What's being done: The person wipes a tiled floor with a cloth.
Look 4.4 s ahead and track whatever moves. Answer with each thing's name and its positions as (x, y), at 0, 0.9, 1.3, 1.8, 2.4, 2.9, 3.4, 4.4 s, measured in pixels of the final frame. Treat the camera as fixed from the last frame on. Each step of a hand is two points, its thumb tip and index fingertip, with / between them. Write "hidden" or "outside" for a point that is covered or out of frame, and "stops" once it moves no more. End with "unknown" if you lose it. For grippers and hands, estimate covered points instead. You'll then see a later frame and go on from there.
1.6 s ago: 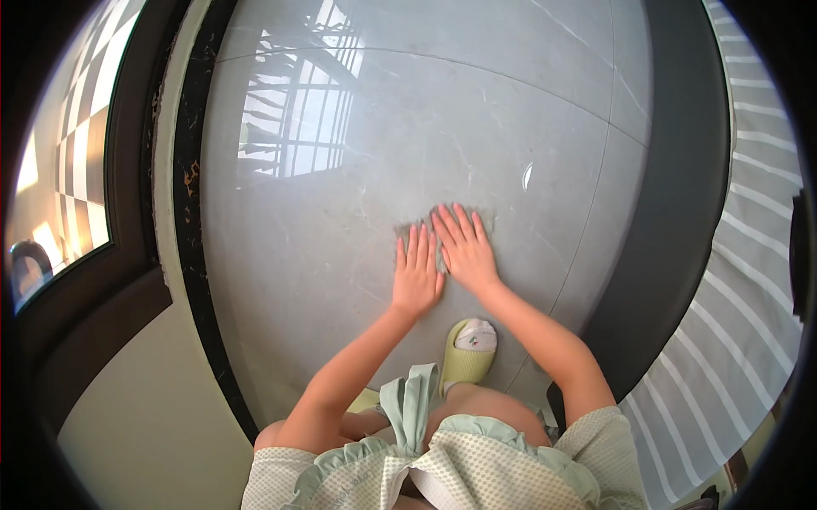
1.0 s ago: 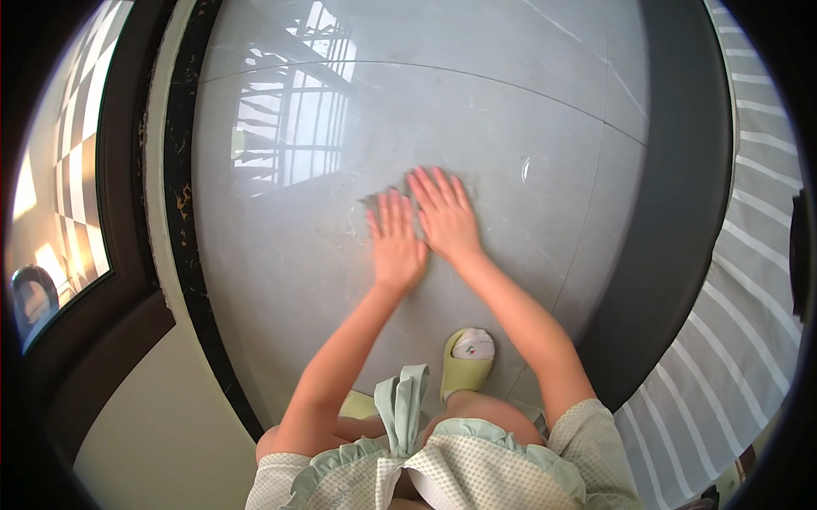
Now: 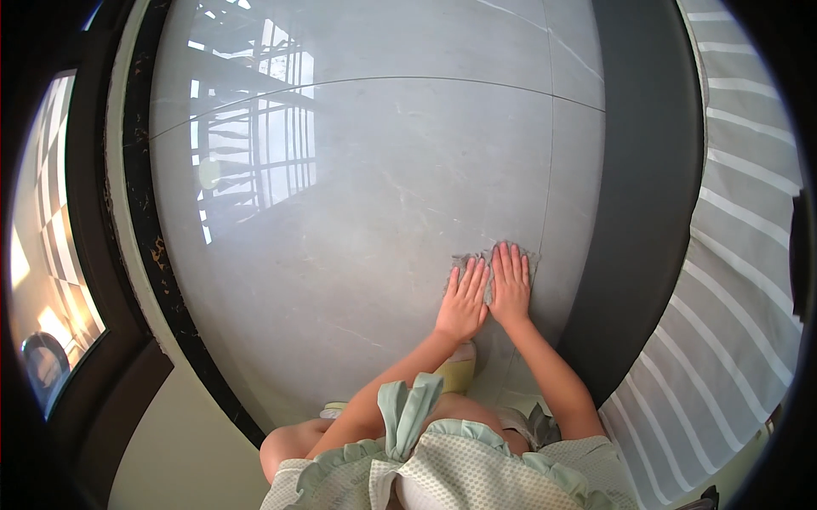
gray cleaning cloth: (492, 274) (462, 201) (454, 223) (476, 169) (502, 267) (371, 242) (334, 278) (328, 284)
left hand: (484, 303)/(481, 264) (460, 234)/(448, 189) (449, 256)/(442, 209) (476, 206)/(471, 162) (492, 291)/(503, 255) (374, 267)/(348, 238) (349, 305)/(319, 283) (339, 311)/(316, 281)
right hand: (490, 276)/(494, 246) (462, 211)/(456, 175) (457, 237)/(452, 201) (482, 180)/(482, 140) (503, 270)/(511, 241) (372, 249)/(358, 222) (337, 283)/(310, 267) (345, 294)/(320, 269)

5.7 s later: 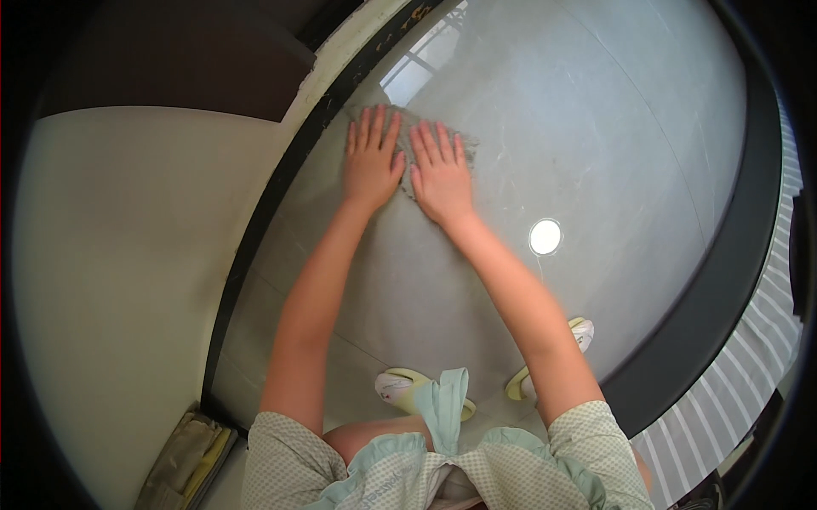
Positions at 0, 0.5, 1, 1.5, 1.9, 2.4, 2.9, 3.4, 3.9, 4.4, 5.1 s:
gray cleaning cloth: (408, 149) (407, 285) (435, 178) (475, 298) (465, 246) (455, 271) (517, 198) (508, 283) (566, 221) (544, 288) (593, 284)
left hand: (398, 154)/(395, 116) (404, 294)/(384, 264) (435, 209)/(425, 167) (468, 322)/(469, 288) (461, 267)/(461, 229) (447, 295)/(444, 260) (510, 227)/(514, 186) (502, 304)/(499, 270) (553, 243)/(559, 207) (533, 307)/(536, 275) (579, 302)/(592, 271)
right hand: (410, 170)/(414, 132) (418, 302)/(398, 273) (442, 187)/(439, 149) (479, 304)/(478, 275) (472, 252)/(482, 220) (457, 280)/(456, 248) (522, 211)/(528, 179) (515, 291)/(516, 262) (564, 228)/(580, 199) (545, 294)/(557, 265) (587, 292)/(605, 270)

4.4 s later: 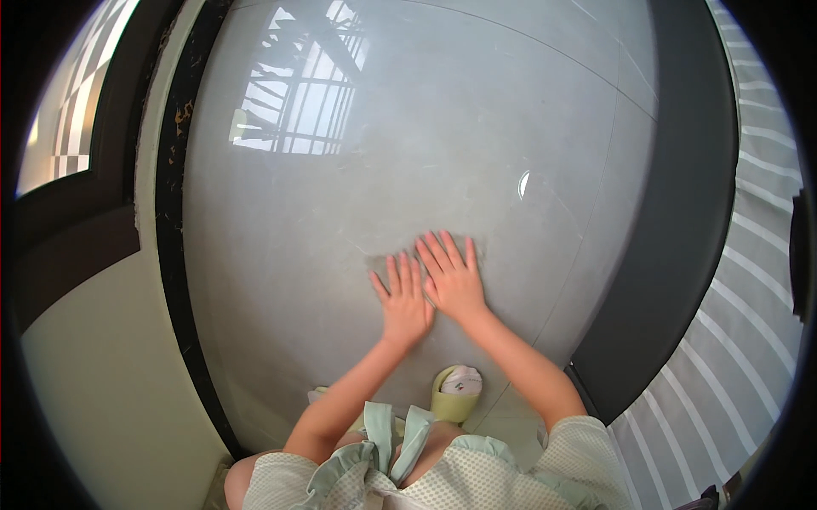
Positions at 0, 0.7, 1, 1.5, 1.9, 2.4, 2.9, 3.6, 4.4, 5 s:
gray cleaning cloth: (425, 268) (491, 238) (479, 262) (456, 241) (453, 265) (472, 201) (494, 300) (555, 272) (442, 246) (442, 240)
left hand: (426, 292)/(409, 258) (483, 266)/(480, 224) (470, 287)/(473, 247) (449, 268)/(443, 228) (447, 292)/(441, 253) (463, 234)/(459, 189) (480, 321)/(488, 287) (542, 294)/(562, 264) (433, 262)/(431, 224) (425, 257)/(427, 216)
right hand: (430, 274)/(423, 239) (492, 250)/(501, 214) (479, 268)/(486, 232) (458, 252)/(461, 212) (455, 277)/(463, 241) (476, 212)/(486, 171) (494, 304)/(508, 273) (555, 279)/(580, 257) (446, 263)/(454, 229) (436, 260)/(439, 223)

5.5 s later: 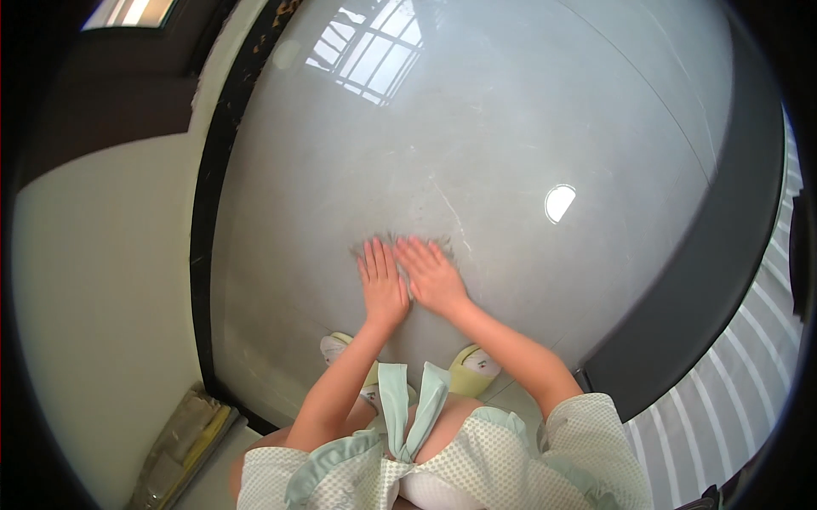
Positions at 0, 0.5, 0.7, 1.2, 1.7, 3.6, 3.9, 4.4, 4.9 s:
gray cleaning cloth: (401, 260) (418, 212) (400, 159) (360, 295) (365, 171) (314, 301) (283, 234) (363, 312) (293, 200)
left hand: (399, 277)/(382, 244) (414, 231)/(402, 194) (397, 180)/(381, 143) (377, 312)/(346, 295) (369, 196)/(356, 157) (314, 306)/(293, 285) (291, 253)/(269, 229) (367, 327)/(354, 300) (303, 221)/(282, 195)
right hand: (411, 278)/(398, 246) (427, 231)/(415, 198) (408, 182)/(402, 143) (370, 305)/(341, 289) (373, 186)/(360, 151) (323, 311)/(302, 292) (293, 248)/(272, 226) (367, 322)/(352, 298) (297, 206)/(283, 180)

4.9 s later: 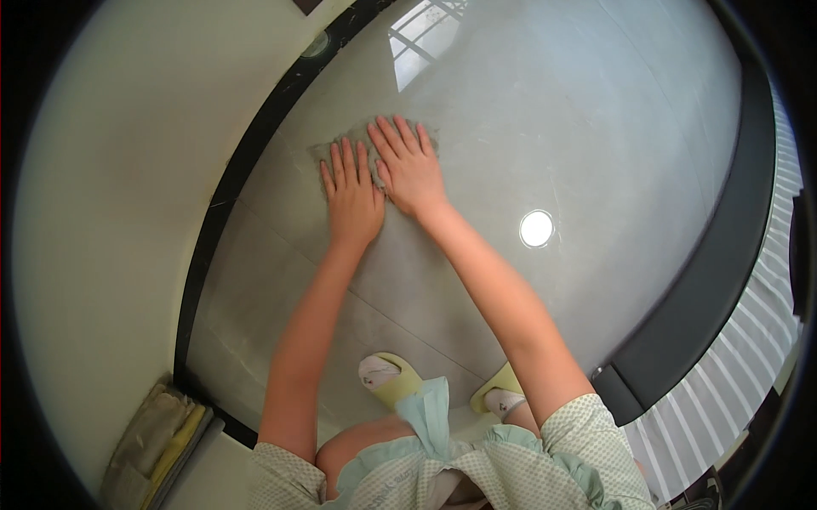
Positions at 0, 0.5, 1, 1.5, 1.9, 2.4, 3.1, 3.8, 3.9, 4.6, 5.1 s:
gray cleaning cloth: (375, 156) (460, 297) (453, 172) (501, 277) (490, 208) (538, 290) (580, 233) (613, 234) (630, 238) (585, 304) (558, 270)
left hand: (375, 185)/(361, 148) (447, 316)/(450, 281) (447, 207)/(441, 163) (486, 303)/(496, 269) (481, 236)/(477, 196) (527, 310)/(524, 279) (565, 252)/(573, 218) (600, 254)/(614, 223) (618, 256)/(634, 229) (569, 315)/(594, 299) (549, 286)/(557, 256)
right hand: (380, 164)/(374, 129) (460, 300)/(459, 269) (459, 183)/(460, 146) (504, 289)/(505, 259) (492, 216)/(497, 181) (537, 294)/(544, 266) (578, 239)/(595, 212) (613, 239)/(630, 219) (629, 244)/(646, 228) (583, 308)/(604, 292) (557, 279)/(576, 254)

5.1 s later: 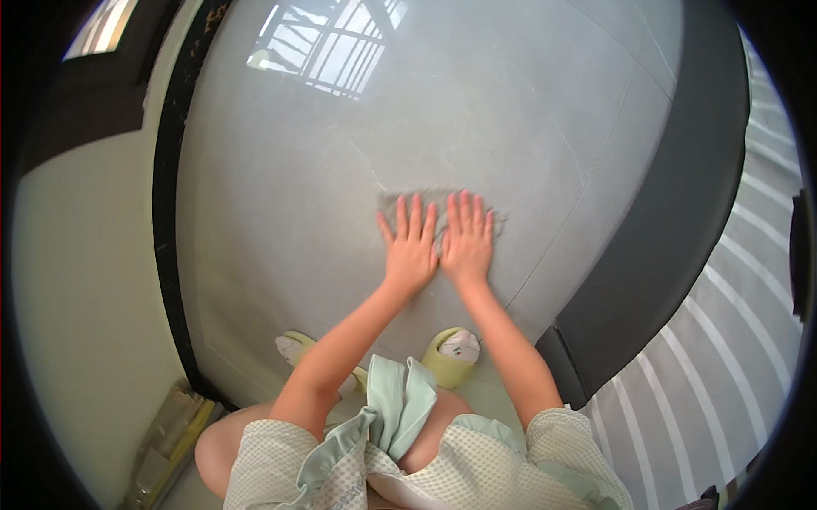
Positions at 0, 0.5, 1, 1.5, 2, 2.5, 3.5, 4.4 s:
gray cleaning cloth: (439, 221) (406, 207) (349, 264) (349, 236) (269, 254) (291, 270) (306, 309) (376, 313)
left hand: (435, 241)/(430, 206) (403, 229)/(391, 194) (359, 280)/(335, 257) (349, 257)/(333, 225) (276, 265)/(257, 240) (297, 285)/(279, 257) (311, 315)/(288, 292) (370, 334)/(369, 306)
right hand: (446, 231)/(455, 196) (417, 214)/(410, 178) (359, 269)/(341, 240) (360, 246)/(338, 216) (281, 267)/(264, 243) (302, 286)/(285, 261) (311, 318)/(292, 298) (376, 322)/(373, 296)

